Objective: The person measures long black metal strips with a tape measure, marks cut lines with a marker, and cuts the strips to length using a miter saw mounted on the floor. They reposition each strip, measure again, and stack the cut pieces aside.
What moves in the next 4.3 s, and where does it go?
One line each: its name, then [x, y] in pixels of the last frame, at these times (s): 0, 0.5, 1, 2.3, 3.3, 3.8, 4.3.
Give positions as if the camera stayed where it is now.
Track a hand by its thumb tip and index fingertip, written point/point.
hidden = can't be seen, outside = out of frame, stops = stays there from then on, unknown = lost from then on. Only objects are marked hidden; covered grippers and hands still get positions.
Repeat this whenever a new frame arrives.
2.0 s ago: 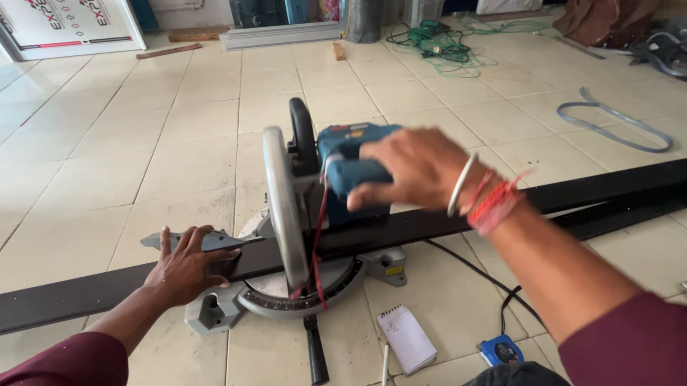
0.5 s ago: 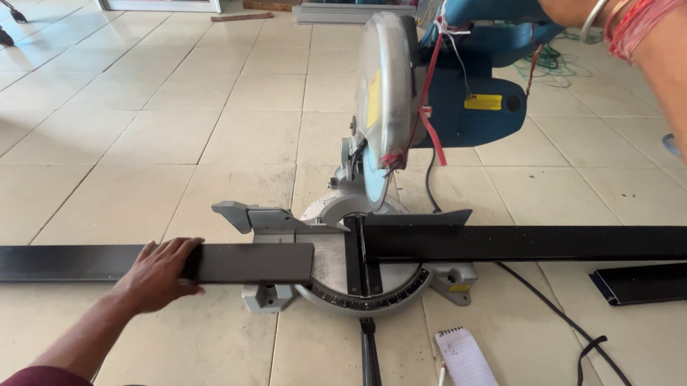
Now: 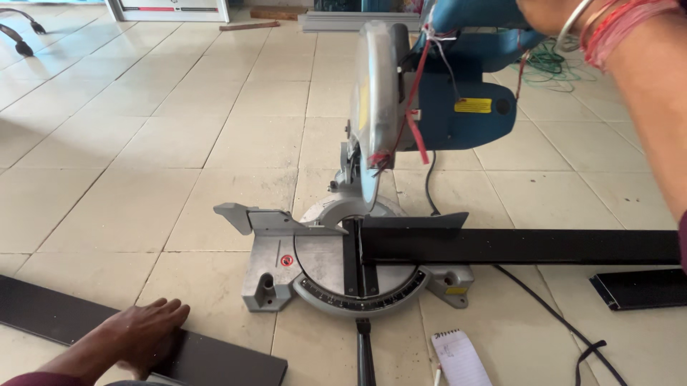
short black metal strip: [113, 330] [100, 341] stops
long black metal strip: [537, 247] [537, 247] [537, 247] [466, 279] [458, 275] stops
blue and white tape measure: hidden hidden hidden hidden [561, 368] [409, 339] [397, 355]
left hand: [153, 379]/[178, 329] [239, 349]/[235, 317] [300, 372]/[292, 357] [309, 322]/[306, 290] [317, 301]/[316, 248] [404, 335]/[385, 305] outside/[404, 307]

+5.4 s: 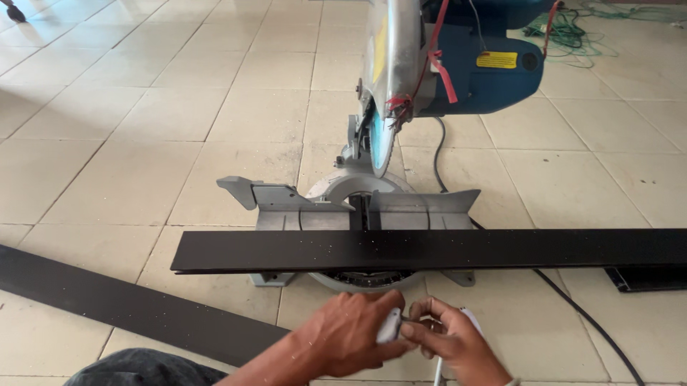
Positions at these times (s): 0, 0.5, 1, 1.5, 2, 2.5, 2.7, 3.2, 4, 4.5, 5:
blue and white tape measure: [388, 327] [258, 263] [266, 276] [231, 284] [270, 291] [203, 286] [200, 294] [316, 300] [225, 302] [292, 305] [300, 308]
left hand: [405, 342]/[390, 310] [294, 262]/[290, 256] [303, 274]/[287, 283] [277, 282]/[254, 297] [317, 283]/[290, 302] [257, 279]/[233, 299] [250, 284]/[227, 304] [353, 285]/[329, 306] [273, 290]/[251, 309] [333, 288]/[310, 308] [339, 291]/[317, 312]
right hand: [411, 324]/[416, 322] outside [533, 273]/[519, 275] [632, 259]/[627, 265] [541, 260]/[535, 265] [640, 257]/[638, 264] [668, 265]/[658, 277] [576, 254]/[570, 263] [652, 259]/[645, 268] [647, 261]/[635, 265] [656, 259]/[640, 262]

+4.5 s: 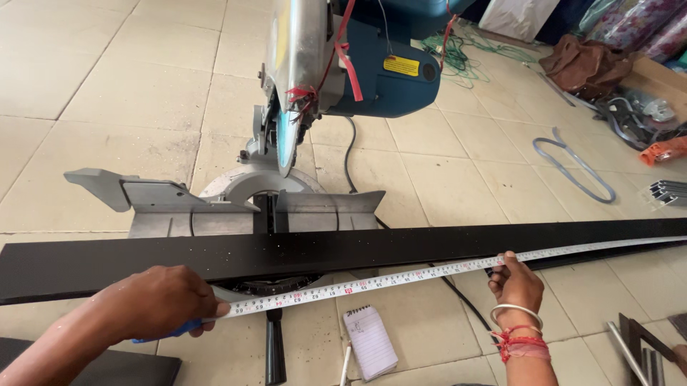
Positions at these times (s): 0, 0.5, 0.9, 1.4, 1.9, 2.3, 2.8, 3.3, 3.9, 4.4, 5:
long black metal strip: [397, 247] [397, 247] [397, 247] [397, 247] [397, 247] [397, 247] [397, 247] [313, 250] [322, 251] [378, 261] [356, 253]
blue and white tape measure: [177, 326] [188, 328] [205, 326] [227, 319] [230, 309] [232, 307] [216, 289] [201, 264] [198, 265] [186, 273] [181, 272]
left hand: [228, 303]/[198, 329] [235, 306]/[208, 333] [243, 307]/[213, 334] [259, 302]/[231, 327] [264, 299]/[240, 320] [265, 296]/[242, 317] [252, 284]/[236, 288] [239, 256]/[225, 258] [235, 258]/[225, 259] [232, 261]/[222, 263] [229, 261]/[227, 262]
right hand: [508, 254]/[500, 257] [514, 252]/[504, 254] [510, 254]/[499, 255] [507, 253]/[497, 253] [511, 253]/[501, 253] [510, 252]/[501, 251] [499, 253]/[491, 255] [365, 271]/[377, 226] [353, 280]/[350, 229] [418, 281]/[411, 234] [382, 279]/[374, 230]

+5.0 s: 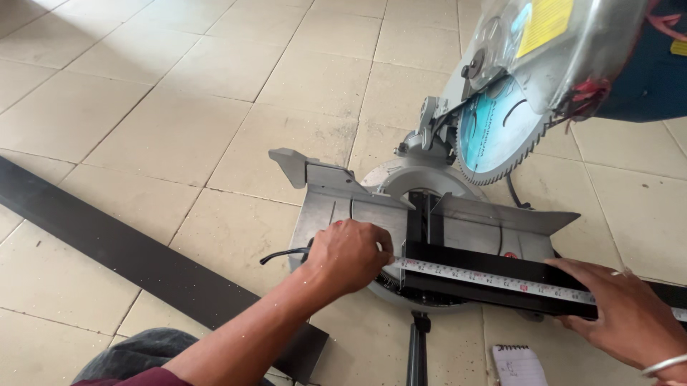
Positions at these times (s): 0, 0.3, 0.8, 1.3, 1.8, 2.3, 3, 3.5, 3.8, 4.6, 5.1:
long black metal strip: [547, 289] [546, 288] [545, 288] [545, 288] [545, 287] [546, 287] [546, 285] [546, 284] [545, 287] [548, 279] [639, 309]
left hand: [388, 258]/[384, 257] [386, 258]/[388, 259] [387, 260]/[386, 259] [388, 258]/[382, 261] [389, 257]/[382, 257] [390, 258]/[381, 256] [390, 256]/[383, 255] [389, 256]/[383, 254] [388, 258]/[383, 258] [386, 253]/[378, 250] [405, 261]/[391, 262]
right hand: [554, 322]/[551, 259] [559, 320]/[554, 259] [557, 321]/[555, 261] [556, 321]/[556, 259] [557, 322]/[556, 260] [557, 321]/[555, 260] [556, 320]/[556, 259] [556, 319]/[557, 258] [556, 321]/[555, 259] [549, 309]/[549, 248] [550, 306]/[564, 287]

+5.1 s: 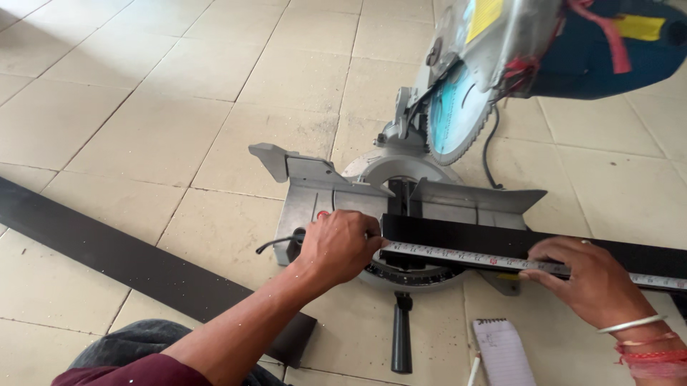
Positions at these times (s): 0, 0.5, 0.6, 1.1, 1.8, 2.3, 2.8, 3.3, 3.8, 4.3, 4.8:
long black metal strip: [537, 248] [537, 248] [537, 248] [537, 248] [537, 248] [537, 248] [537, 248] [563, 260] [637, 263] outside outside
blue and white tape measure: [338, 244] [373, 277] [376, 281] [363, 298] [366, 308] [341, 306] [348, 311] [343, 335] [343, 342] [345, 345] [358, 363]
left hand: [384, 242]/[372, 243] [411, 280]/[402, 280] [411, 288]/[402, 288] [403, 309]/[390, 309] [404, 316]/[383, 324] [384, 313]/[362, 317] [388, 313]/[367, 320] [367, 347]/[369, 353] [375, 340]/[359, 364] [368, 369]/[351, 359] outside/[368, 384]
right hand: [522, 277]/[534, 258] [600, 326]/[628, 333] [597, 336]/[626, 342] [570, 357]/[606, 371] [556, 360]/[586, 350] [526, 355]/[534, 344] [503, 353]/[507, 329] [393, 273]/[373, 216] [552, 281]/[527, 222] [650, 296]/[642, 250] [452, 368]/[446, 330]

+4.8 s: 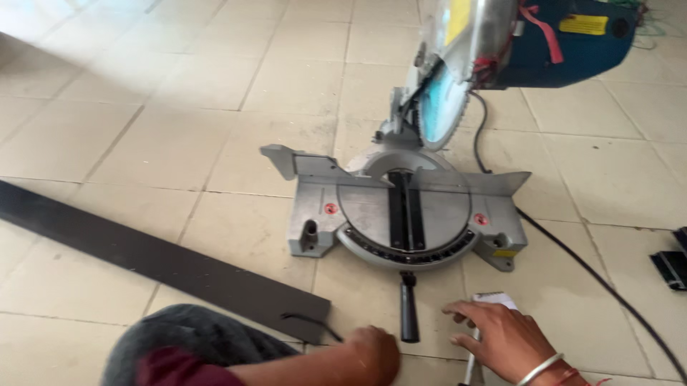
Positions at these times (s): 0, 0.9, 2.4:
short black metal strip: [140, 255] [144, 254] [327, 136]
blue and white tape measure: [372, 333] [398, 362] [398, 362]
left hand: outside/[381, 363] [181, 306]/[223, 254] [408, 283]/[405, 224]
right hand: [457, 337]/[449, 305] [451, 319]/[445, 302] [493, 258]/[503, 199]

